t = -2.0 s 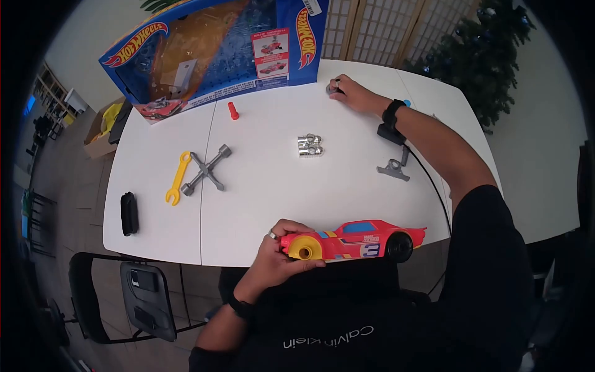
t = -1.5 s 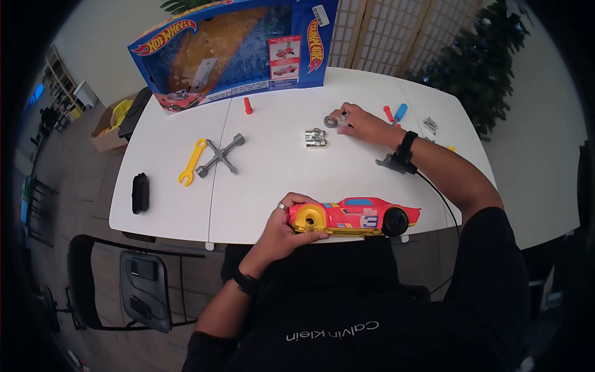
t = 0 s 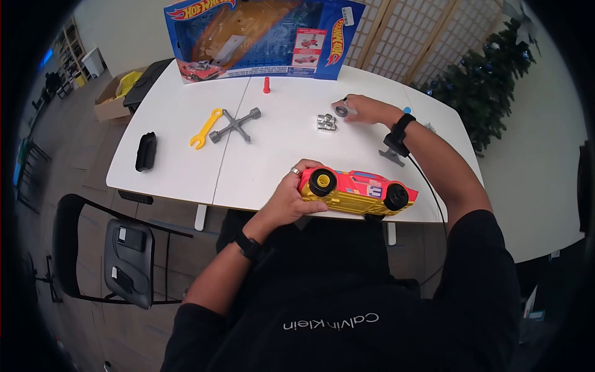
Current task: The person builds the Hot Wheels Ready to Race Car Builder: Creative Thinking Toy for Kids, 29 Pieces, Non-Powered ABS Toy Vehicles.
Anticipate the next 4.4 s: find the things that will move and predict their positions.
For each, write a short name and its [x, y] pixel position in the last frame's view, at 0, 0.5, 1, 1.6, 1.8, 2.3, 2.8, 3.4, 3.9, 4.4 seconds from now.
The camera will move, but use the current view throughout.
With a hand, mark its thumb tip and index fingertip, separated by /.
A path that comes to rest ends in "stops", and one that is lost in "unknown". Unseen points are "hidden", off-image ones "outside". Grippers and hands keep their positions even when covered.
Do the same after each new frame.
red and yellow toy car: [357, 193] [356, 192] [355, 197] [348, 199] [331, 201] [360, 177] [364, 178] [363, 176] [357, 181] [357, 183]
gray wheel rim ring: [341, 110] [321, 160] [324, 182] hidden hidden hidden hidden [332, 189] [326, 185] [325, 184]
gray toy bolt: [403, 147] [403, 147] [403, 147] [403, 147] [403, 147] [403, 147] [403, 147] [403, 147] [403, 147] [413, 153]
left hand: [330, 206]/[323, 169] [327, 198]/[324, 166] [325, 193]/[322, 166] [323, 188]/[318, 162] [325, 188]/[318, 162] [331, 192]/[316, 164] [327, 196]/[315, 167] [328, 195]/[315, 168] [333, 204]/[313, 168] [332, 204]/[312, 168]
right hand: [345, 119]/[334, 103] [331, 175]/[310, 155] [338, 190]/[316, 174] [353, 205]/[313, 179] [342, 222]/[316, 178] [299, 220]/[317, 174] [321, 211]/[319, 193] [327, 211]/[324, 190] [419, 145]/[422, 139] [415, 142]/[416, 140]

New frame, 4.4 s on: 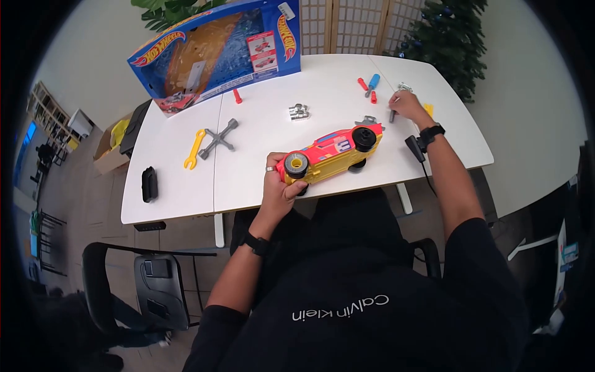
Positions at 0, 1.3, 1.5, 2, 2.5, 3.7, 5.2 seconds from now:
red and yellow toy car: [330, 155] [320, 172] [323, 171] [321, 173] [316, 171] [333, 160] [305, 152]
gray toy bolt: [392, 115] [292, 161] [295, 161] [295, 162] [298, 163] [301, 167] hidden
chrome engine block with two holes: [298, 113] [298, 113] [298, 113] [298, 113] [298, 113] [298, 113] [308, 102]
left hand: [309, 180]/[288, 154] [304, 172]/[290, 155] [306, 173]/[290, 155] [308, 174]/[290, 155] [310, 175]/[291, 158] [318, 184]/[298, 161] [331, 161]/[306, 126]
right hand: [390, 104]/[391, 102] [290, 161]/[297, 146] [300, 153]/[306, 140] [295, 165]/[302, 154] [301, 167]/[317, 157] [366, 161]/[371, 134] [313, 112]/[308, 95]

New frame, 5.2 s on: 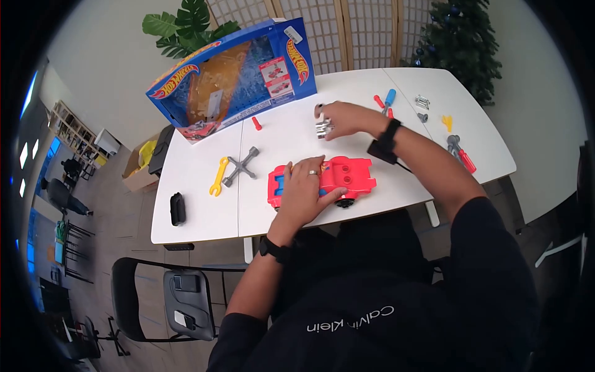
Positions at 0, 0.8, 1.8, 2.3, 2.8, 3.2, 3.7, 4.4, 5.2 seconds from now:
chrome engine block with two holes: [324, 127] [345, 173] stops
gray toy bolt: [448, 152] [448, 152] [410, 145] [344, 158] hidden hidden hidden hidden [347, 163]
left hand: [345, 189]/[321, 155] [342, 187]/[336, 169] stops
right hand: [329, 138]/[323, 121] [376, 129]/[378, 126] [411, 152]/[405, 138] [346, 159]/[342, 148] [355, 161]/[354, 156] [344, 159]/[347, 153] [351, 164]/[356, 158] [350, 165]/[344, 160] [460, 161]/[467, 158]

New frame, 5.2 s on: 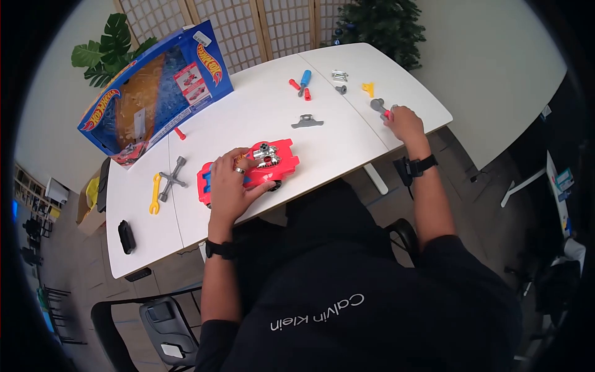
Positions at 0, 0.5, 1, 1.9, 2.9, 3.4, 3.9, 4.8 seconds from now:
red and yellow toy car: [248, 171] [248, 170] [245, 174] [244, 174] [244, 174] [245, 174] [242, 174] [240, 150]
chrome engine block with two holes: [266, 155] [266, 155] [266, 155] [266, 155] [266, 155] [266, 155] [266, 155] [239, 121]
gray toy bolt: [385, 117] [381, 121] [284, 142] hidden hidden hidden hidden hidden
left hand: [271, 182]/[256, 158] [272, 181]/[255, 159] [273, 181]/[246, 152] [273, 181]/[246, 153] [273, 180]/[246, 153] [273, 180]/[246, 152] [273, 180]/[248, 154] [253, 169]/[237, 128]
right hand: [386, 121]/[393, 117] [383, 126]/[386, 122] [303, 133]/[299, 125] [270, 153]/[280, 145] [266, 158]/[272, 148] [267, 156]/[275, 148] [271, 165]/[274, 161] [301, 143]/[316, 147]

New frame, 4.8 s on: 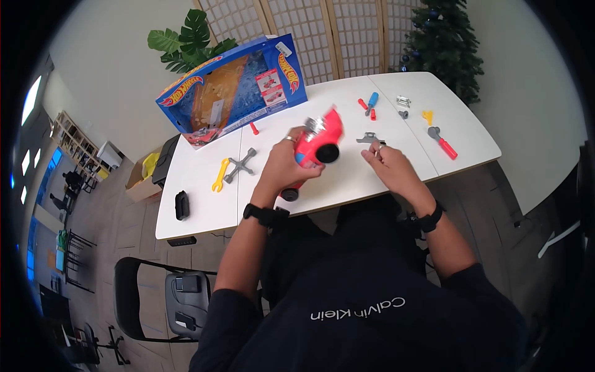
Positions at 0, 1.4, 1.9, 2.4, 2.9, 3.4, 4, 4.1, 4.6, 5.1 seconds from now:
red and yellow toy car: [311, 149] [300, 163] [303, 156] [306, 158] [305, 160] [292, 161] [288, 161] [289, 162] [287, 161] [282, 161]
black toy wheel: [290, 194] [307, 197] [306, 190] [311, 187] [306, 186] [298, 187] stops
small yellow plastic part: [428, 116] [428, 99] [327, 166] [325, 171] [320, 168] [311, 170] [309, 166] [310, 167] hidden hidden
short gray wide-head screw: [403, 114] [403, 114] [403, 114] [403, 114] [403, 114] [385, 116] [348, 121] [325, 143] [308, 167] [303, 162]
left hand: [319, 167]/[311, 131] [293, 160]/[293, 154] [290, 148]/[305, 146] [308, 157]/[311, 152] [312, 166]/[311, 157] [301, 168]/[298, 159] [301, 165]/[292, 156] [302, 165]/[294, 156] [304, 167]/[293, 159] [297, 163]/[289, 156]
right hand: [363, 152]/[375, 159] [428, 91]/[429, 89] [330, 164]/[336, 165] [329, 166]/[348, 158] [324, 162]/[342, 151] [398, 109]/[394, 96] [358, 125]/[347, 113] [338, 149]/[321, 136] [317, 172]/[309, 164] [313, 162]/[314, 158]

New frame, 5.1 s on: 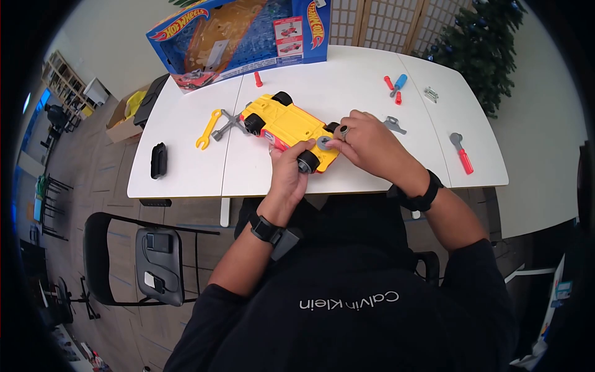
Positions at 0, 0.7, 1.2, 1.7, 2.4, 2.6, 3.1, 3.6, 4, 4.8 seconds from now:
red and yellow toy car: [291, 130] [300, 127] [295, 125] [293, 121] [329, 137] [333, 143] [342, 145] [336, 150] stops
black toy wheel: [308, 162] [312, 162] [310, 161] [310, 163] hidden hidden hidden [297, 176] stops
chrome engine block with two holes: hidden hidden hidden hidden [353, 124] [358, 132] [365, 136] stops
gray toy bolt: hidden hidden hidden hidden [354, 115] [360, 124] [367, 128] stops
gray toy bolt: hidden hidden hidden hidden [357, 125] [362, 134] [370, 138] stops
left hand: [311, 137]/[300, 125] [315, 136]/[305, 121] [316, 135]/[303, 118] [317, 137]/[293, 114] [302, 146]/[332, 122] [308, 152]/[340, 130] [315, 172]/[345, 137] [283, 167]/[270, 136] [293, 176]/[277, 136] [291, 173]/[278, 143]
right hand: [334, 143]/[334, 137] [335, 148]/[333, 132] [334, 151]/[334, 141] [333, 151]/[336, 143] [365, 150]/[376, 112] [368, 157]/[378, 122] [375, 163]/[385, 125] [384, 163]/[387, 140] [422, 119]/[425, 115] [409, 89]/[417, 82]

